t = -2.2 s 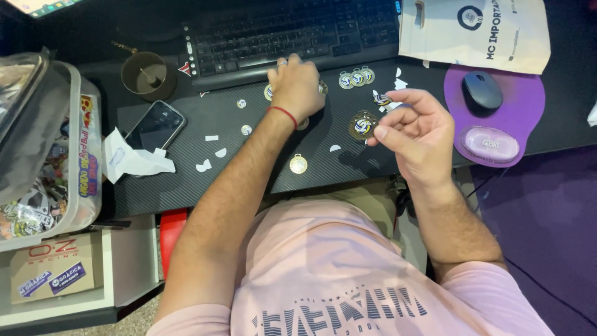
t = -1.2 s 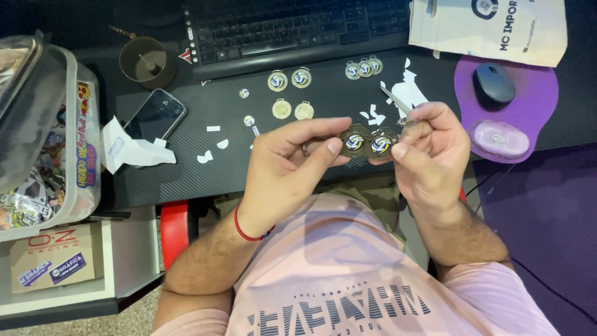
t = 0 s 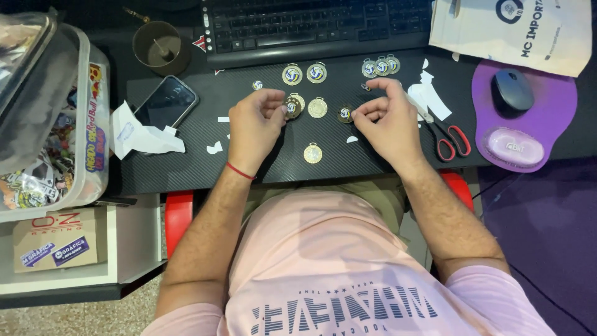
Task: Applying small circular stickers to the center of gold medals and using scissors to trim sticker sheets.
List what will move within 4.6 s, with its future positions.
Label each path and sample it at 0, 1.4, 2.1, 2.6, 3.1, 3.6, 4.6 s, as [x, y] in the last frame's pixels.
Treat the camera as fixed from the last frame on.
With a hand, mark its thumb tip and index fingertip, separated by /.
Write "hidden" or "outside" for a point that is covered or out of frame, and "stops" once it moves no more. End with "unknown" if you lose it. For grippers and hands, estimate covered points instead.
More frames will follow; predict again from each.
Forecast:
dark bronze medal: [292, 107] [329, 125] [331, 120] [334, 125] [335, 128] [333, 126] [361, 90]
round volleyball sticker: [367, 87] [346, 92] [350, 90] [348, 94] [351, 94] [350, 95] [393, 54]
round volleyball sticker: [257, 85] hidden hidden hidden hidden hidden [273, 93]
left hand: [282, 109]/[283, 96] [257, 89]/[259, 88] [304, 113]/[312, 109] [329, 124]/[320, 106] [333, 131]/[327, 118] [331, 132]/[328, 118] [268, 94]/[271, 85]
right hand: [359, 115]/[369, 88] [337, 133]/[351, 91] [340, 129]/[354, 88] [340, 130]/[354, 92] [343, 128]/[358, 92] [338, 131]/[356, 92] [363, 96]/[394, 55]

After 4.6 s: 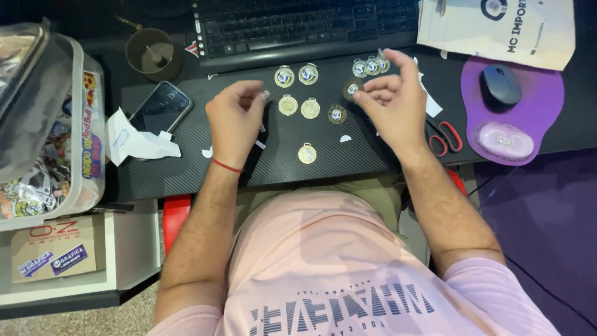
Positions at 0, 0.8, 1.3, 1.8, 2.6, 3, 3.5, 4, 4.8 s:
dark bronze medal: [353, 90] [334, 82] stops
shiny gold medal: [307, 154] [309, 155] [312, 142] stops
round volleyball sticker: [382, 53] [338, 68] [334, 112] [319, 139] [310, 144] [319, 117] [311, 145] [311, 142] [313, 138]
left hand: [261, 96]/[264, 87] [312, 162]/[307, 147] [315, 145]/[304, 129] [307, 144]/[302, 127] [306, 140]/[299, 128] [306, 141]/[298, 128] [307, 143]/[300, 126] [305, 141]/[297, 126] [309, 141]/[307, 132]
right hand: [355, 95]/[383, 54] [344, 75]/[341, 67] [343, 131]/[341, 115] [325, 145]/[323, 118] [315, 141]/[314, 130] [321, 132]/[323, 117] [315, 142]/[314, 136] [316, 144]/[314, 122] [318, 141]/[318, 123]

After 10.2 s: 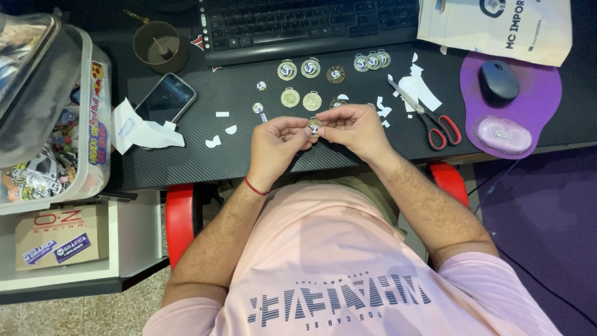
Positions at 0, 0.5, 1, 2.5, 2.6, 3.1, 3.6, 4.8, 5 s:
left hand: [310, 132]/[309, 123] [313, 131]/[312, 124] [308, 130]/[312, 121] [314, 130]/[315, 119] [315, 132]/[318, 120] [314, 130]/[316, 126] [311, 130]/[313, 121] [314, 131]/[314, 122] [318, 135]/[320, 129]
right hand: [317, 134]/[316, 116] [315, 129]/[317, 116] [315, 131]/[313, 117] [323, 125]/[324, 116] [324, 124]/[326, 116] [318, 130]/[321, 120] [321, 127]/[322, 117] stops

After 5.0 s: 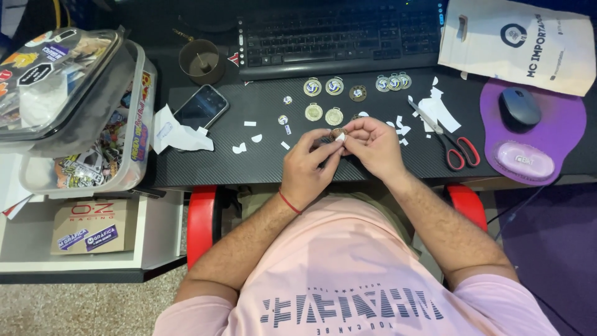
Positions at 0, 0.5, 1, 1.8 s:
left hand: [339, 147]/[341, 141] [332, 142]/[328, 133] [314, 135]/[317, 123] [333, 150]/[336, 150]

